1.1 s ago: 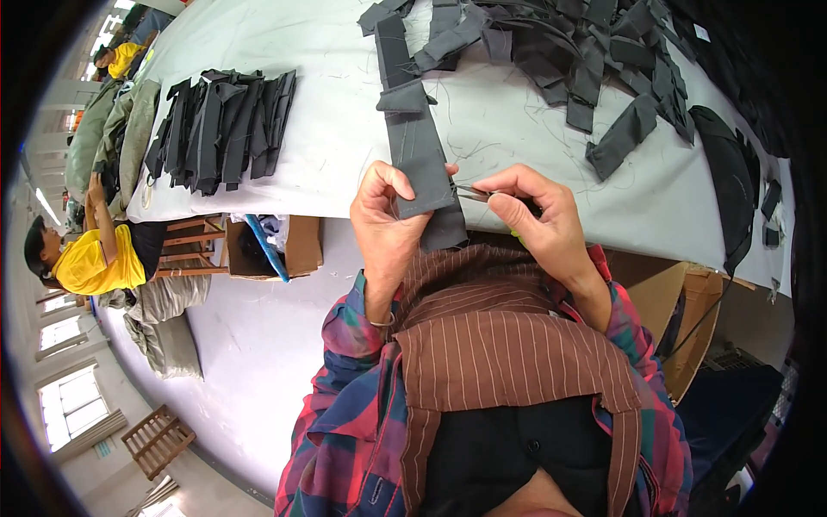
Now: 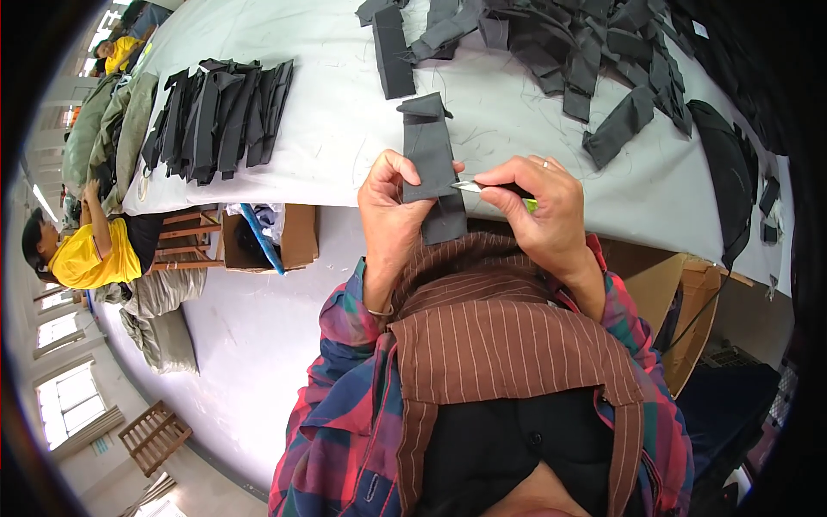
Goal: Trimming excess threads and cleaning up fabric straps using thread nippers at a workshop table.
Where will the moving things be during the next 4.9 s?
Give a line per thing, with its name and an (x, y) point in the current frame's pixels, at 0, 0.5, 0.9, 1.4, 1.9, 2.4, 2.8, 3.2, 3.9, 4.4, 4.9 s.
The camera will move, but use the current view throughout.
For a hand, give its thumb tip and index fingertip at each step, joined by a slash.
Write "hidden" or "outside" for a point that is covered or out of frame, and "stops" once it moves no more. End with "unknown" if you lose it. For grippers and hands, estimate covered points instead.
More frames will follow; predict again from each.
dark gray fabric strap: (430, 162) (432, 148) (436, 151) (461, 139) (500, 143) (485, 149) (445, 142) (443, 138) (462, 147) (470, 168) (465, 165)
thread nippers with neon green tie: (495, 190) (474, 186) (499, 164) (508, 178) (520, 178) (510, 211) (496, 200) (515, 183) (511, 146) (553, 156) (502, 167)
left hand: (442, 180)/(412, 178) (449, 180)/(423, 175) (452, 187)/(430, 180) (443, 171)/(415, 140) (483, 196)/(483, 154) (488, 179)/(482, 162) (432, 160)/(437, 138) (444, 167)/(442, 137) (459, 187)/(462, 162) (464, 193)/(469, 173) (458, 191)/(464, 167)
right hand: (481, 194)/(487, 181) (463, 194)/(469, 179) (472, 175)/(473, 152) (493, 190)/(486, 176) (509, 182)/(501, 166) (508, 207)/(492, 195) (488, 197)/(480, 185) (497, 189)/(492, 165) (501, 151)/(504, 139) (552, 143)/(534, 143) (494, 174)/(497, 162)

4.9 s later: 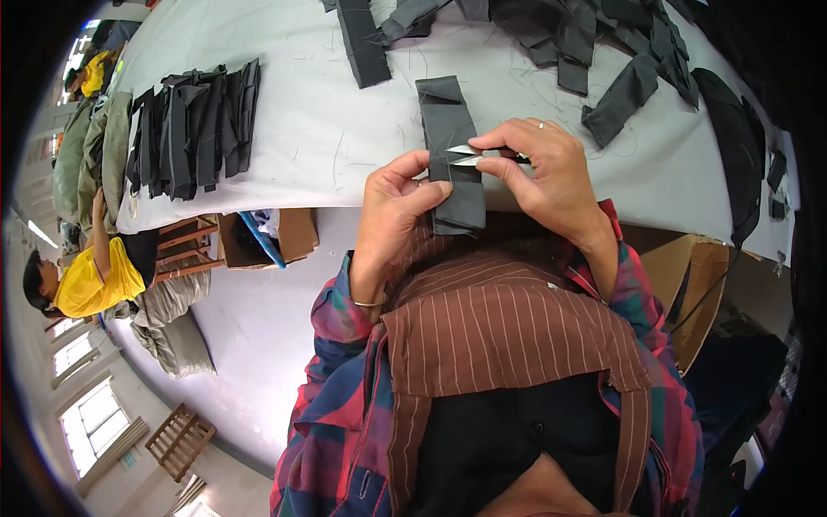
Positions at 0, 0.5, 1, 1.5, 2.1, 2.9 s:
dark gray fabric strap: (451, 154) (452, 157) (456, 154) (458, 150) (360, 141) (443, 144)
thread nippers with neon green tie: (491, 155) (488, 151) (495, 155) (528, 111) (523, 121) (487, 139)
left hand: (445, 184)/(449, 155) (448, 186)/(453, 158) (447, 184)/(452, 156) (455, 189)/(455, 168) (371, 178)/(367, 150) (437, 200)/(428, 159)
right hand: (483, 163)/(485, 150) (483, 155)/(485, 141) (484, 163)/(488, 144) (512, 118)/(511, 102) (490, 122)/(500, 134) (456, 148)/(448, 155)

